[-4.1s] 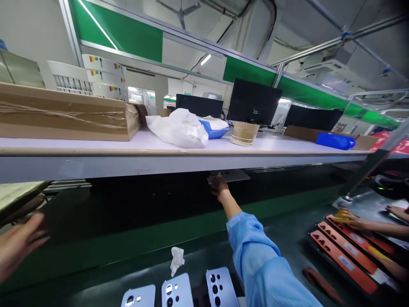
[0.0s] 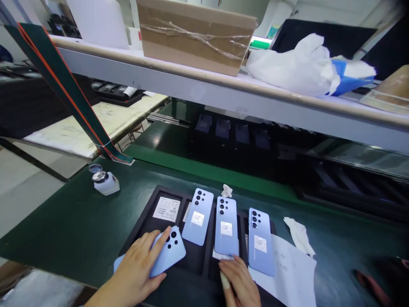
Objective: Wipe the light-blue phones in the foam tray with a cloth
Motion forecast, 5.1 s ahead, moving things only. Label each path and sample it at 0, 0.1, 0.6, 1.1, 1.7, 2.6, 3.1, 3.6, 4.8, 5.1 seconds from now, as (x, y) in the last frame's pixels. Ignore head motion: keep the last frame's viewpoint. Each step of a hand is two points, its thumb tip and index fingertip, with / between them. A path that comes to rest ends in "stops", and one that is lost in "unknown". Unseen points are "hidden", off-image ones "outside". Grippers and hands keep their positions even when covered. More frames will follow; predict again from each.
light-blue phone: (153, 254) (154, 244) (160, 215) (165, 206) stops
small crumpled white cloth: (226, 190) (226, 190) (226, 190) (226, 190) (226, 190) (170, 186) (173, 189) (172, 192) (166, 188) (164, 196)
left hand: (158, 263)/(169, 230) (163, 250)/(166, 218) (171, 213)/(163, 190) (176, 203)/(168, 182) (170, 228)/(173, 209) (171, 230)/(176, 215) (173, 229)/(176, 217) (172, 228)/(176, 215) (170, 229)/(174, 217) (169, 232)/(174, 218)
right hand: (227, 279)/(218, 269) (228, 276)/(222, 265) (222, 273)/(218, 263) unknown

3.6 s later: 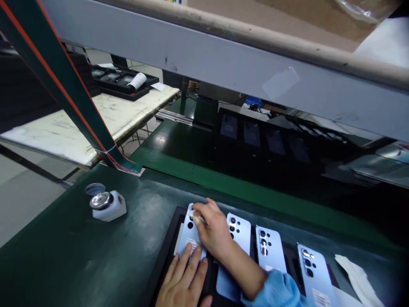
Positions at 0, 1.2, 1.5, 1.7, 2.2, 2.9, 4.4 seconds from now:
small crumpled white cloth: (196, 218) (188, 212) (186, 225) (195, 217) (202, 211) outside (267, 293)
left hand: (202, 281)/(205, 259) (197, 280)/(202, 259) (196, 284)/(202, 262) (195, 283)/(204, 260) (197, 283)/(205, 260) outside/(224, 290) (257, 306)/(257, 280)
right hand: (196, 211)/(189, 203) (195, 218)/(186, 212) (194, 222)/(185, 217) (198, 215)/(190, 211) (207, 214)/(199, 208) outside/(226, 287) (275, 285)/(267, 282)

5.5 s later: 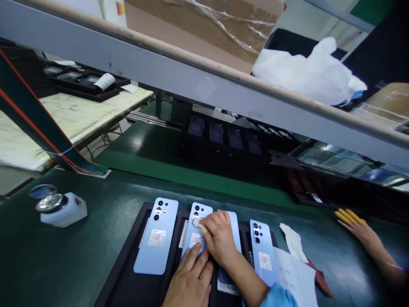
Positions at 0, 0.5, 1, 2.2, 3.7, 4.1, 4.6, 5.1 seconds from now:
small crumpled white cloth: (199, 225) (202, 219) (202, 216) (222, 208) (224, 220) (226, 234) (234, 232) (234, 232)
left hand: (206, 276)/(212, 263) (205, 274)/(211, 264) (204, 273)/(211, 263) (202, 276)/(213, 267) (247, 306)/(243, 287) (244, 306)/(242, 286) (242, 301)/(242, 286) (240, 306)/(242, 287)
right hand: (200, 223)/(196, 224) (201, 218)/(198, 218) (200, 214)/(197, 214) (222, 205)/(220, 205) (225, 217)/(223, 217) (230, 232)/(225, 230) (239, 229)/(232, 223) (239, 233)/(232, 227)

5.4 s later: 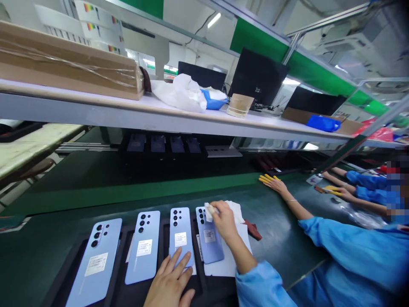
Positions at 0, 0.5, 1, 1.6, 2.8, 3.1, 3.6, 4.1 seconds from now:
small crumpled white cloth: (210, 211) (206, 222) (207, 228) (210, 218) (208, 212) (215, 200) (238, 211) (237, 262)
long white cloth: (236, 211) (236, 211) (236, 211) (236, 211) (236, 211) (236, 211) (233, 204) (215, 247)
left hand: (187, 284)/(194, 269) (227, 299)/(229, 265) (224, 266)/(225, 260) (224, 260)/(224, 257) (223, 264)/(226, 255) (224, 262)/(224, 256) (219, 270)/(225, 256) (216, 248)/(216, 236)
right hand: (207, 207)/(204, 206) (208, 218)/(204, 218) (212, 225)/(205, 224) (211, 215)/(206, 215) (209, 210)/(204, 211) (219, 199)/(217, 198) (238, 210)/(237, 209) (241, 255)/(234, 251)

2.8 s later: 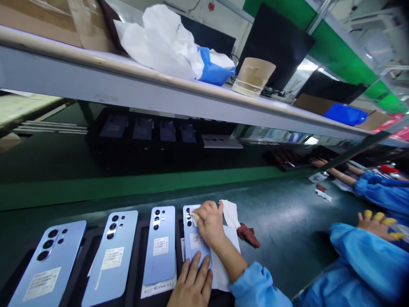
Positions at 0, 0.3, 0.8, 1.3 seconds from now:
small crumpled white cloth: (196, 217) (206, 203) (232, 216) (224, 292)
long white cloth: (230, 213) (230, 213) (227, 206) (201, 265)
left hand: (208, 282)/(212, 271) (210, 280)/(210, 273) (203, 286)/(211, 270) (200, 269)/(202, 250)
right hand: (197, 215)/(191, 215) (210, 202)/(208, 201) (232, 215)/(231, 213) (231, 290)/(223, 277)

